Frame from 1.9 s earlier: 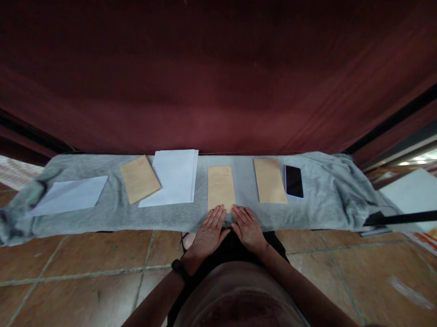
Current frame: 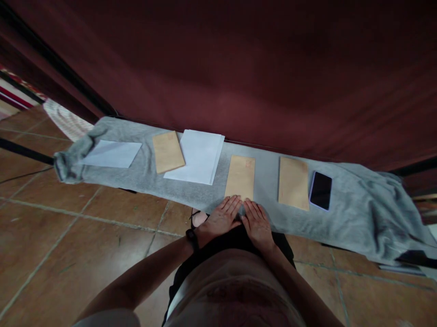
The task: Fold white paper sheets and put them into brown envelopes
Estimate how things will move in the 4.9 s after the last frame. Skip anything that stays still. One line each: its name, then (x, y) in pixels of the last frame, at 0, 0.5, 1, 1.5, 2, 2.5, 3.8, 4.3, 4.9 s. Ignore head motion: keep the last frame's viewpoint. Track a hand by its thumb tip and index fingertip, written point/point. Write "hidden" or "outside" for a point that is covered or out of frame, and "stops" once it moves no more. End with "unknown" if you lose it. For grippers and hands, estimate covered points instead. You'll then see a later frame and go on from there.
left hand: (241, 223)/(243, 204) (233, 218)/(234, 200) (230, 215)/(229, 198) (245, 206)/(244, 190) (254, 181)/(250, 168) (257, 176)/(255, 163) (239, 200)/(242, 188) (231, 199)/(232, 186) (231, 199)/(232, 186)
right hand: (244, 218)/(243, 203) (246, 216)/(246, 202) (249, 216)/(249, 203) (249, 216)/(249, 202) (249, 216)/(249, 202) (249, 215)/(249, 201) (249, 215)/(249, 202) (235, 213)/(236, 199) (245, 196)/(246, 184)

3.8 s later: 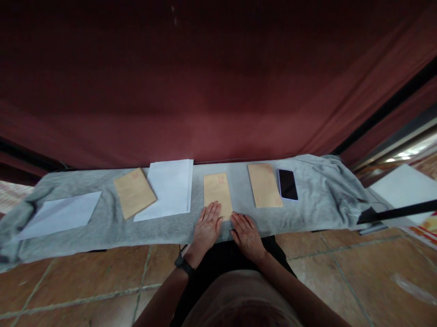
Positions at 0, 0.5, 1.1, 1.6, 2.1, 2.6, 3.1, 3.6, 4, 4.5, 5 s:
brown envelope: (217, 196) (217, 196) (217, 196) (217, 196) (217, 196) (217, 196) (217, 197) (223, 185) (228, 197) (222, 197) (222, 198)
left hand: (220, 220)/(220, 206) (213, 221)/(210, 207) (213, 220)/(210, 207) (212, 220)/(210, 207) (213, 220)/(210, 207) (212, 220)/(210, 207) (212, 212)/(203, 202) (218, 207)/(217, 199) (225, 214)/(217, 202) (216, 213)/(217, 202) (230, 192)/(229, 182)
right hand: (233, 231)/(229, 218) (219, 234)/(217, 219) (225, 213)/(223, 201) (224, 193)/(225, 184) (227, 204)/(225, 195) (229, 227)/(227, 212) (225, 233)/(222, 219) (236, 210)/(230, 207) (233, 217)/(231, 223) (234, 229)/(229, 216) (234, 228)/(229, 215)

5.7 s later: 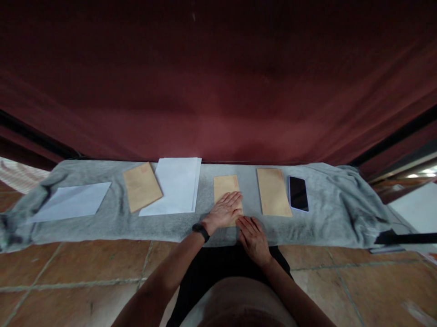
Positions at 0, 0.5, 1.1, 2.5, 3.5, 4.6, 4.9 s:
left hand: (240, 211)/(242, 198) (240, 237)/(243, 216) (237, 249)/(240, 222) (218, 249)/(224, 226) (234, 210)/(232, 196) unknown

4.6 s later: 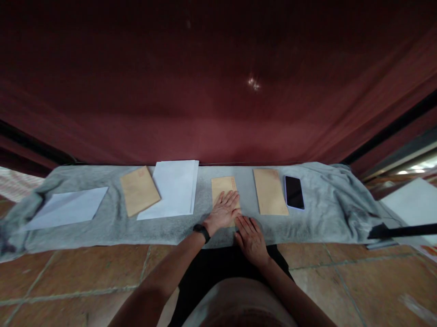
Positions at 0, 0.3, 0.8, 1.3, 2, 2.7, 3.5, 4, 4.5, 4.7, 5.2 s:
brown envelope: (225, 201) (225, 201) (225, 201) (225, 201) (226, 201) (265, 188) (270, 192) stops
right hand: (237, 234)/(234, 220) (239, 234)/(235, 221) (241, 235)/(236, 224) (241, 235)/(236, 225) (241, 235)/(237, 221) (269, 212)/(263, 218) (275, 210)/(275, 215) unknown

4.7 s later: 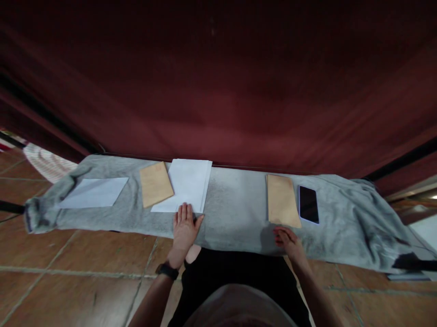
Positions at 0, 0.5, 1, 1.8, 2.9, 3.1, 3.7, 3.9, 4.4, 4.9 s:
white paper sheet: (186, 185) (186, 187) (227, 203) (234, 203) stops
left hand: (201, 216)/(191, 204) (192, 218)/(197, 210) (234, 240)/(242, 231) (232, 238)/(235, 227) (230, 225)/(226, 209) (233, 229)/(224, 209) (235, 234)/(225, 211) (235, 234)/(227, 212) (235, 233)/(234, 215) (233, 225)/(236, 211)
right hand: (277, 231)/(276, 230) (263, 236)/(259, 230) (253, 228)/(251, 225) (255, 225)/(255, 215) (235, 222)/(237, 208) (238, 223)/(243, 208) (246, 230)/(252, 214) (243, 226)/(246, 210) (236, 224)/(236, 210) (237, 223)/(236, 209)

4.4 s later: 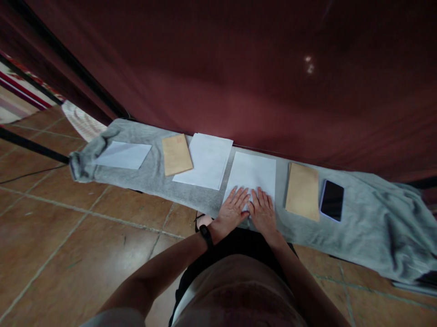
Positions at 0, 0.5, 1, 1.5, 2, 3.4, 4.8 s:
left hand: (249, 213)/(250, 196) (248, 205)/(252, 193) (242, 197)/(241, 182) (242, 195)/(238, 180) (246, 195)/(247, 181) (250, 172)/(253, 163) (254, 178)/(256, 171)
right hand: (251, 205)/(252, 192) (252, 204)/(253, 191) (257, 203)/(266, 190) (260, 206)/(271, 195) (253, 197)/(259, 185) (253, 171)/(253, 163) (255, 170)/(251, 164)

